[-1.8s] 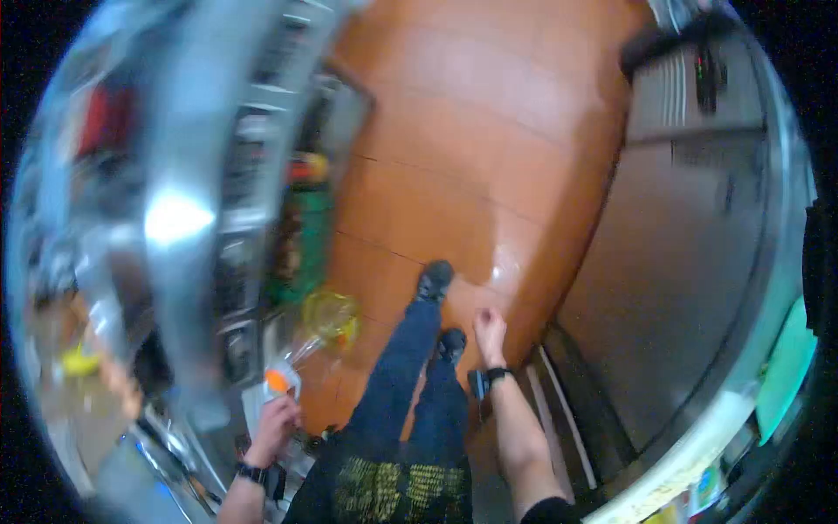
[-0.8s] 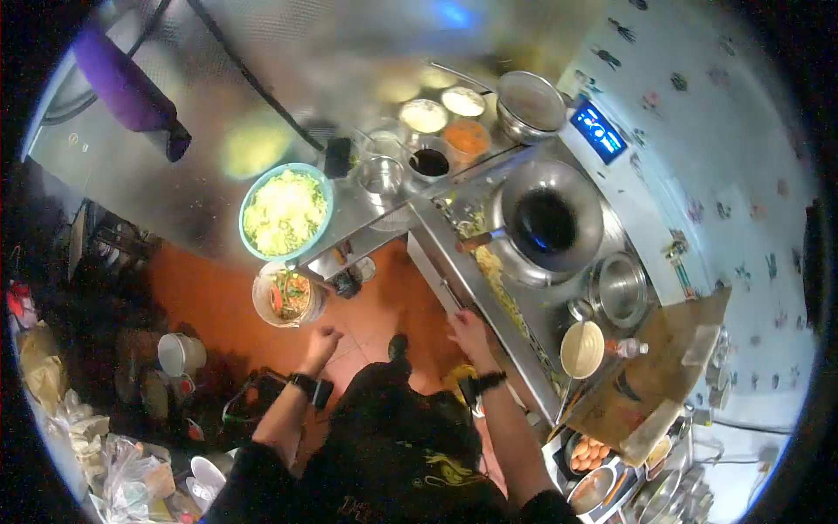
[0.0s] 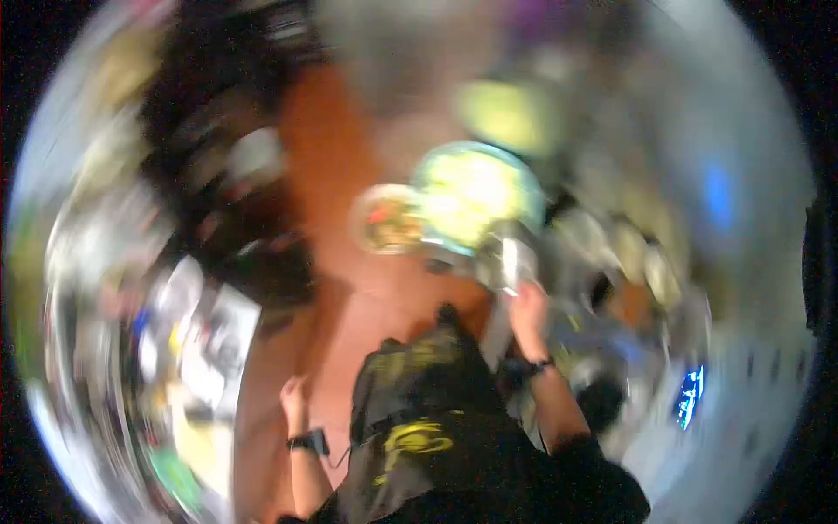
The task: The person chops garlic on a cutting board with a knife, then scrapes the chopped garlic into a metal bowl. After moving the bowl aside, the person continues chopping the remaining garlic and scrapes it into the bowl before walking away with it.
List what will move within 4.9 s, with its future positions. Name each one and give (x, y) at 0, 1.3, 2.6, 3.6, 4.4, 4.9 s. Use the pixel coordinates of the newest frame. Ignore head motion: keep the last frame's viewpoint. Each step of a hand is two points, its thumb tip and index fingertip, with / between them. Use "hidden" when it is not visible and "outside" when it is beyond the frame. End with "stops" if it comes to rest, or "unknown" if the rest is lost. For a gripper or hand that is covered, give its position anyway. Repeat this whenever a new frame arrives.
small steel bowl with handle: (508, 257) (210, 495) (216, 493) stops
cleaver with wooden handle: hidden (192, 431) (222, 431) (206, 444) (207, 488) (201, 489)
left hand: (301, 377)/(306, 380) (251, 519)/(255, 523) (210, 447)/(191, 457) (181, 455)/(174, 455) (198, 496)/(198, 496) (202, 497)/(201, 497)
right hand: (516, 290)/(515, 292) (208, 492)/(216, 490) (231, 451)/(237, 452) (212, 466)/(216, 466) (209, 505)/(212, 503) (203, 507)/(207, 506)

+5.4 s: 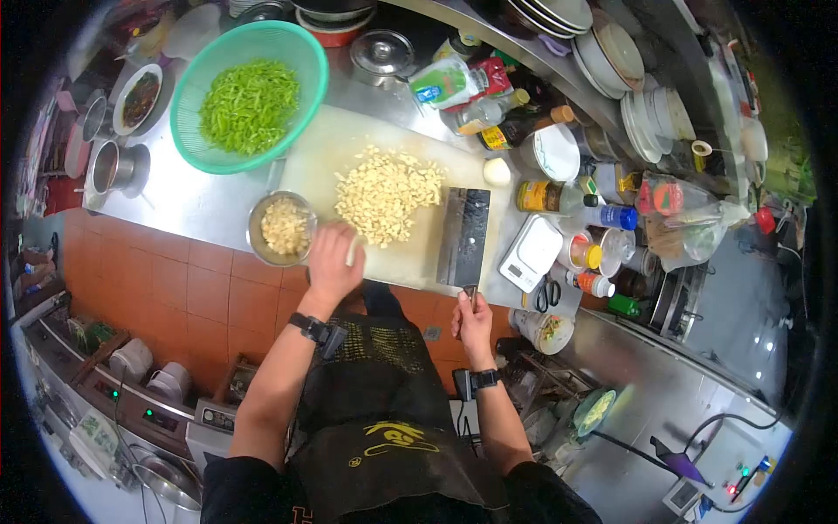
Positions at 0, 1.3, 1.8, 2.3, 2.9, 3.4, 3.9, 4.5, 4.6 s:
cleaver with wooden handle: (463, 240) (424, 229) (361, 229) (316, 232) (333, 214) (440, 208) (459, 201) (414, 194) (410, 198)
chopped garlic: (386, 194) (382, 184) (331, 208) (381, 184) (381, 184) (381, 184) (381, 184) (392, 181) (390, 181)
left hand: (363, 249)/(349, 227) (421, 196)/(415, 184) (330, 194)/(317, 183) (278, 209)/(269, 204) (293, 214)/(294, 217) (304, 222)/(293, 208) (405, 216)/(349, 178) (427, 191)/(403, 152) (422, 182)/(399, 153)
right hand: (461, 293)/(460, 301) (432, 283)/(433, 285) (387, 293)/(390, 292) (353, 294)/(362, 289) (369, 284)/(375, 278) (453, 267)/(453, 271) (464, 251)/(461, 257) (426, 246)/(423, 248) (422, 250)/(422, 252)

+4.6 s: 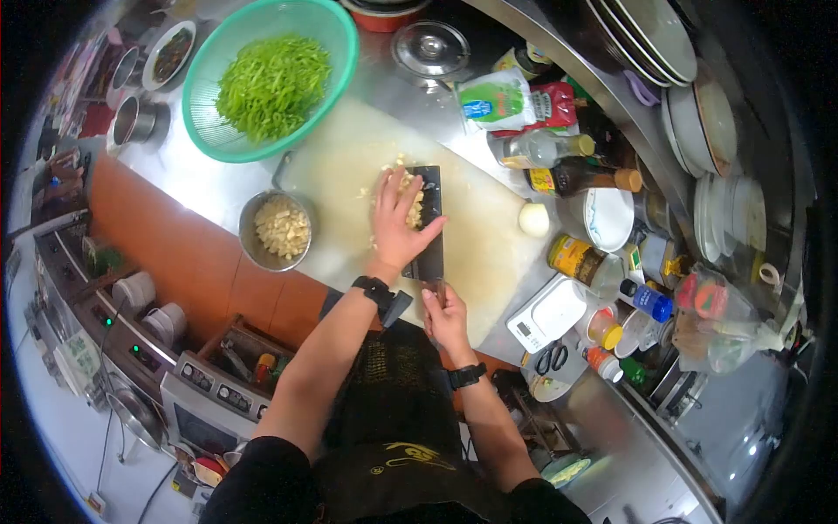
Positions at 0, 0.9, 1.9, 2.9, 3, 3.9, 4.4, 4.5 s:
cleaver with wooden handle: (426, 228) (311, 247) (417, 240) (453, 250) (457, 249) (402, 260) (428, 275) (448, 285)
chopped garlic: (409, 202) (279, 225) stops
left hand: (441, 216)/(421, 177) (262, 211)/(256, 211) (260, 270)/(264, 272) (405, 252)/(394, 233) (395, 263)/(391, 251) (215, 143)/(215, 138) (322, 234)/(329, 216) (291, 215)/(294, 199)
right hand: (423, 291)/(423, 292) (339, 324)/(349, 316) (424, 313)/(425, 309) (465, 319)/(464, 315) (466, 319)/(466, 318) (400, 330)/(402, 345) (424, 341)/(424, 350) (437, 349)/(436, 351)

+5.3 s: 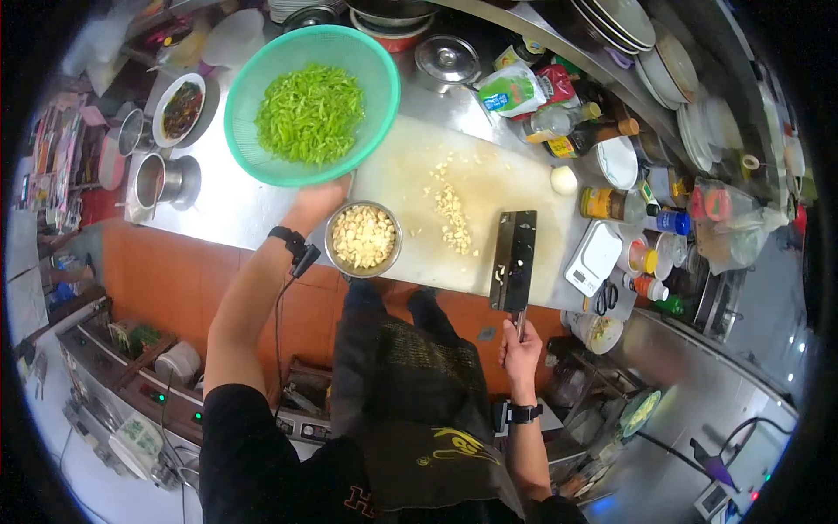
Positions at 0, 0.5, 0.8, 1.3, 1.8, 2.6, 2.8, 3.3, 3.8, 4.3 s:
cleaver with wooden handle: (513, 263) (518, 255) (526, 246) (531, 242) (539, 237) (521, 218) (478, 212) (524, 243) (468, 232) (420, 213)
left hand: (346, 177)/(343, 174) (366, 237)/(367, 231) (460, 258)/(442, 225) (447, 181)/(406, 167) (487, 168)/(477, 136) (478, 268)/(464, 215) (468, 234)/(436, 189) (484, 261)/(489, 221) (492, 239)/(466, 201) (421, 219)/(416, 200)
right hand: (506, 321)/(505, 322) (509, 312)/(511, 310) (519, 302)/(519, 301) (529, 300)/(530, 296) (539, 293)/(540, 287) (536, 278)/(543, 261) (506, 274)/(513, 255) (532, 291)/(527, 297) (477, 282)/(475, 289) (444, 292)/(441, 291)

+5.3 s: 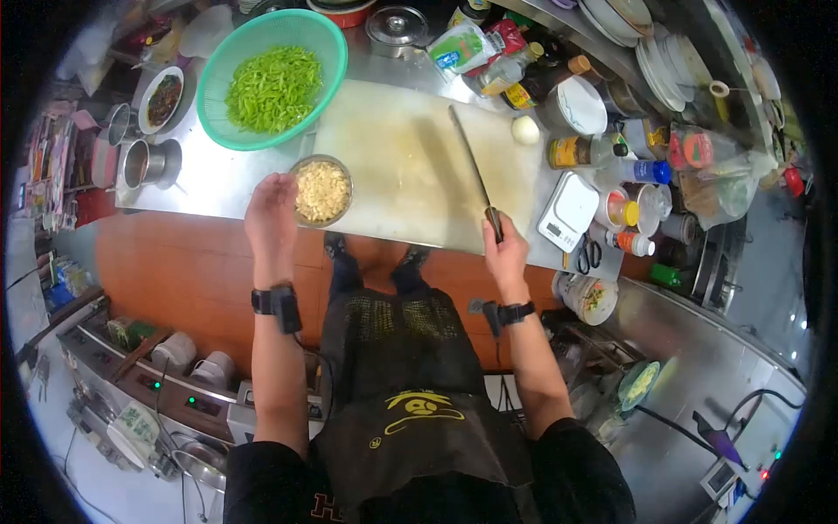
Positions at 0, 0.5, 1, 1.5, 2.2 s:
small steel bowl with handle: (319, 191) (319, 191) (319, 191) (319, 191) (319, 270)
chopped garlic: (321, 191) (321, 191) (321, 191) (321, 191) (319, 270)
left hand: (270, 182)/(276, 176) (251, 240)/(256, 237) (244, 248)/(248, 251) (291, 212)/(290, 222) (290, 278)/(288, 287)
right hand: (486, 222)/(495, 213) (409, 221)/(409, 205) (372, 196)/(373, 192) (403, 212)/(404, 207) (425, 252)/(437, 249)

